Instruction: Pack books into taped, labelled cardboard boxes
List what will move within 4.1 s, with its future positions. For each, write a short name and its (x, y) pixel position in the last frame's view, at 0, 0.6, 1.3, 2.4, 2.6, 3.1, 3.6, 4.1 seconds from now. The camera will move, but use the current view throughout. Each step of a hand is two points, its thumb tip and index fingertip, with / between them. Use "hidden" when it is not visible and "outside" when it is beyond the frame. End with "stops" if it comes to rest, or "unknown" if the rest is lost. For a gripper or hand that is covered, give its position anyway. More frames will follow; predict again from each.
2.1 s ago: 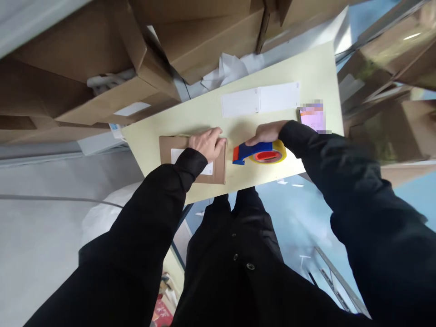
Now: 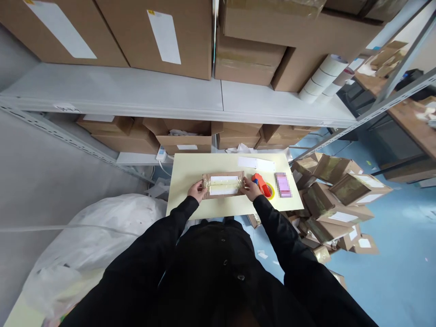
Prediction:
white shipping label: (247, 162) (247, 162) (247, 162) (251, 156) (253, 156) (252, 158) (250, 160) (256, 152)
left hand: (207, 188)/(204, 180) (209, 185)/(205, 176) (238, 173)/(235, 168) (249, 152)/(251, 147) (256, 151)/(254, 138) (264, 154)/(263, 157) (258, 150)/(257, 152) (257, 138)/(256, 141)
right hand: (240, 189)/(241, 177) (240, 185)/(243, 176) (256, 171)/(255, 165) (264, 158)/(263, 153) (266, 156)/(263, 158) (265, 157)/(262, 159) (264, 156)/(262, 158) (268, 151)/(265, 144)

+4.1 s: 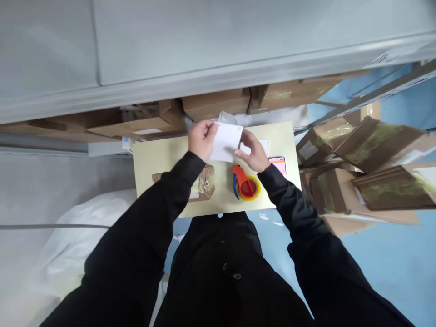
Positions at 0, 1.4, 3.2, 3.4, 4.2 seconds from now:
white shipping label: (226, 143) (116, 295) (209, 215) (183, 214) (171, 225)
strip of label backing paper: hidden (192, 196) hidden (149, 152) (149, 152)
left hand: (217, 125)/(218, 129) outside unknown
right hand: (238, 147)/(239, 129) outside (197, 240)/(201, 236) (172, 238)/(175, 233) (177, 233)/(186, 230)

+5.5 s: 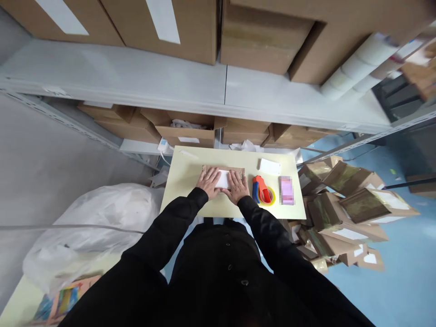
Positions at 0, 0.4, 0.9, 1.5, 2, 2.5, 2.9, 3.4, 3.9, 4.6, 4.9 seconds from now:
small taped cardboard box: (223, 179) (223, 179) (221, 182) (223, 185) (335, 208) outside outside hidden hidden hidden hidden
white shipping label: (222, 179) (221, 183) (220, 184) (222, 186) (338, 212) outside outside hidden hidden hidden hidden
left hand: (220, 188)/(220, 173) (213, 195)/(214, 177) (207, 196)/(206, 180) (208, 177)/(200, 175) (311, 192)/(303, 186) (384, 203)/(388, 182) (274, 202)/(271, 196) (183, 247)/(182, 238) (110, 317)/(109, 310) outside outside
right hand: (225, 188)/(230, 174) (223, 194)/(232, 177) (227, 202)/(234, 187) (244, 190)/(247, 186) (360, 227)/(364, 217) (412, 244)/outside (311, 223)/(315, 209) (214, 236)/(208, 232) (149, 273)/(146, 274) (104, 321)/(100, 321) outside

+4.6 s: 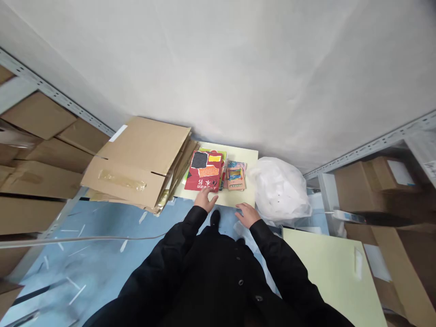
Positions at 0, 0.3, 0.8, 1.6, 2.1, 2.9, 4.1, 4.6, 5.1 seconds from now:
red paperback book: (205, 171) (206, 172) (206, 173) (217, 189) (283, 250) outside outside outside outside
left hand: (216, 197)/(215, 190) (195, 184)/(187, 175) (193, 180)/(188, 176) (213, 188)/(216, 172) (291, 265)/(291, 257) outside/(375, 318) outside outside outside
right hand: (237, 213)/(235, 207) (214, 194)/(217, 181) (211, 182)/(217, 175) (226, 194)/(226, 188) (313, 291)/(316, 277) outside outside unknown

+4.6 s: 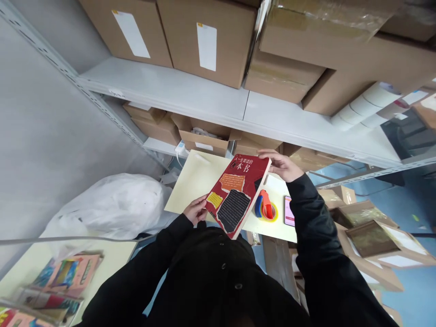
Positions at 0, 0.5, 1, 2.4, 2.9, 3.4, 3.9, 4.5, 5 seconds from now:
red paperback book: (237, 193) (221, 177) (221, 177) (228, 179) (226, 166) (224, 180) (218, 177) (215, 179) (202, 165)
left hand: (207, 203)/(212, 194) (189, 207)/(200, 189) (194, 203)/(195, 191) (198, 192)/(199, 186) (199, 196)/(202, 181) (196, 191)/(197, 188) (195, 192)/(196, 189) (196, 187)/(200, 180) (185, 178)/(187, 172)
right hand: (264, 171)/(261, 160) (237, 156)/(234, 152) (225, 154)/(225, 150) (259, 158)/(252, 144) (237, 148)/(237, 144) (250, 167)/(246, 162) (230, 188)/(233, 171) (222, 187)/(228, 180) unknown

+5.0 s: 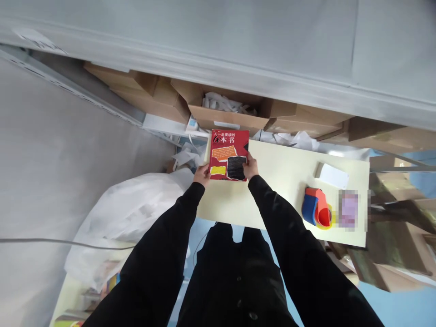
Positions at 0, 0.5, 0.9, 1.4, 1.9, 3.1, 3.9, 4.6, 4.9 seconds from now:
white foam wrapping sheet: hidden hidden hidden hidden hidden (113, 243) (60, 309) hidden hidden
left hand: (209, 176)/(209, 165) (205, 174)/(205, 162) (204, 176)/(201, 167) (205, 224)/(200, 214) (216, 269)/(209, 257) unknown

